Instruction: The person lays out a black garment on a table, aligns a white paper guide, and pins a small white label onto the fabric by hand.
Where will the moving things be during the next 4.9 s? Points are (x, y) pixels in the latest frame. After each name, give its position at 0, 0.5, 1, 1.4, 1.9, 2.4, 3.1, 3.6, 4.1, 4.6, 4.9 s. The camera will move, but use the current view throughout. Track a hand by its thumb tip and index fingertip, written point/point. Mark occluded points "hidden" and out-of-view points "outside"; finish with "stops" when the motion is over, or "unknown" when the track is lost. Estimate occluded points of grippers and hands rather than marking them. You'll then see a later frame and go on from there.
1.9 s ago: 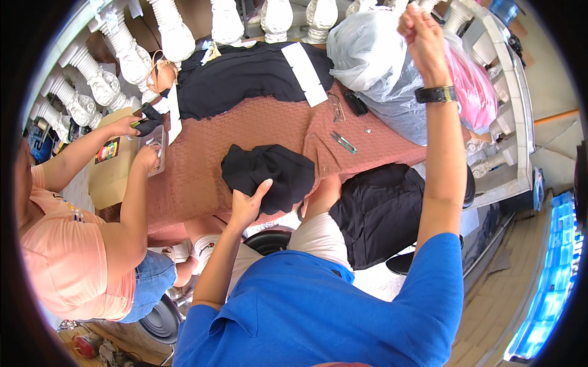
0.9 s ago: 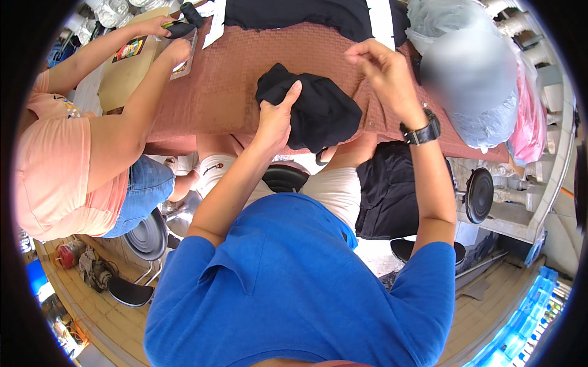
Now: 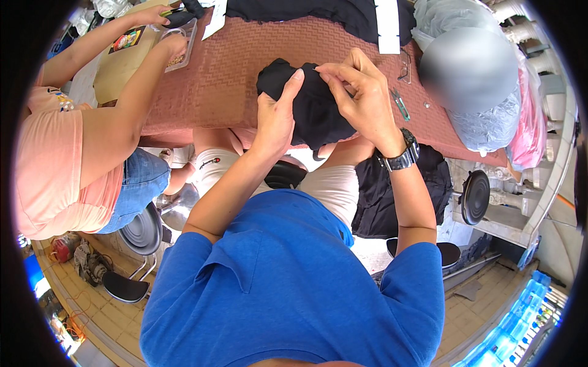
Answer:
black garment with small white label: (309, 106) (310, 106) (309, 104) (308, 103) (306, 100) (312, 98) (294, 95) (298, 68) (313, 93) stops
left hand: (298, 73)/(307, 73) (310, 78)/(312, 79) (315, 72)/(317, 72) (305, 72)/(309, 72) (294, 78)/(305, 79) (315, 79)/(304, 41) (259, 52)/(266, 52) (233, 19)/(251, 16) (294, 63)/(307, 67) (308, 70)/(314, 77) (307, 73)/(302, 84)
right hand: (330, 77)/(321, 67) (330, 77)/(325, 66) (318, 66)/(325, 62) (329, 72)/(327, 60) (336, 100)/(323, 78) (314, 50)/(309, 53) (332, 87)/(334, 82) (353, 21)/(351, 23) (344, 66)/(348, 51) (325, 80)/(327, 75) (340, 94)/(347, 94)

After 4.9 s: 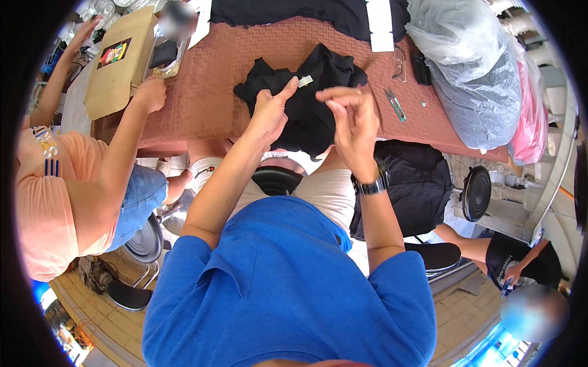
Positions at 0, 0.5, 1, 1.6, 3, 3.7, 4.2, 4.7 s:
left hand: (295, 79)/(291, 89) (303, 85)/(300, 90) (297, 89)/(302, 96) (285, 71)/(298, 71) (310, 85)/(313, 89) (303, 86)/(310, 83) (301, 85)/(308, 81) (299, 85)/(305, 80)
right hand: (328, 103)/(336, 103) (361, 239)/(357, 224) (380, 302)/(364, 294) (369, 243)/(363, 252) (336, 149)/(338, 146) (312, 100)/(315, 93) stops

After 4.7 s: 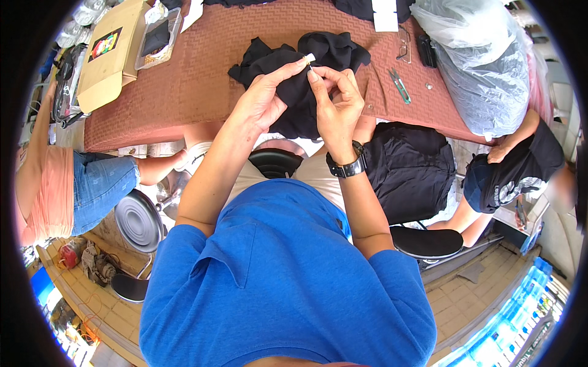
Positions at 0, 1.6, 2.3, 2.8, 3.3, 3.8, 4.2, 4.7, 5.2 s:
left hand: (297, 63)/(304, 59) (306, 65)/(298, 76) (298, 51)/(300, 51) (297, 54)/(306, 49) (298, 55)/(307, 51) (298, 56)/(306, 52) (298, 55)/(307, 53) (299, 56)/(306, 57) (301, 58)/(298, 58)
right hand: (310, 77)/(314, 70) (322, 55)/(324, 52) (493, 172)/(499, 173) (314, 71)/(316, 63) (313, 71)/(315, 62) (313, 72)/(315, 63) (312, 71)/(314, 63) (311, 71)/(313, 64) (314, 51)/(316, 48)

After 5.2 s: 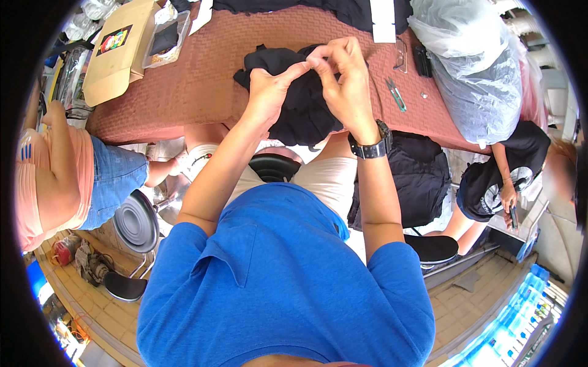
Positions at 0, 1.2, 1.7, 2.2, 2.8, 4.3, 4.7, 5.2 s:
left hand: (303, 65)/(301, 65) (299, 56)/(305, 52) (299, 58)/(306, 55) (303, 58)/(309, 58) (303, 60)/(305, 63) (302, 58)/(305, 51) stops
right hand: (316, 59)/(317, 55) (313, 74)/(315, 66) (313, 73)/(315, 65) (313, 73)/(315, 65) (314, 66)/(322, 52) (318, 69)/(320, 61) stops

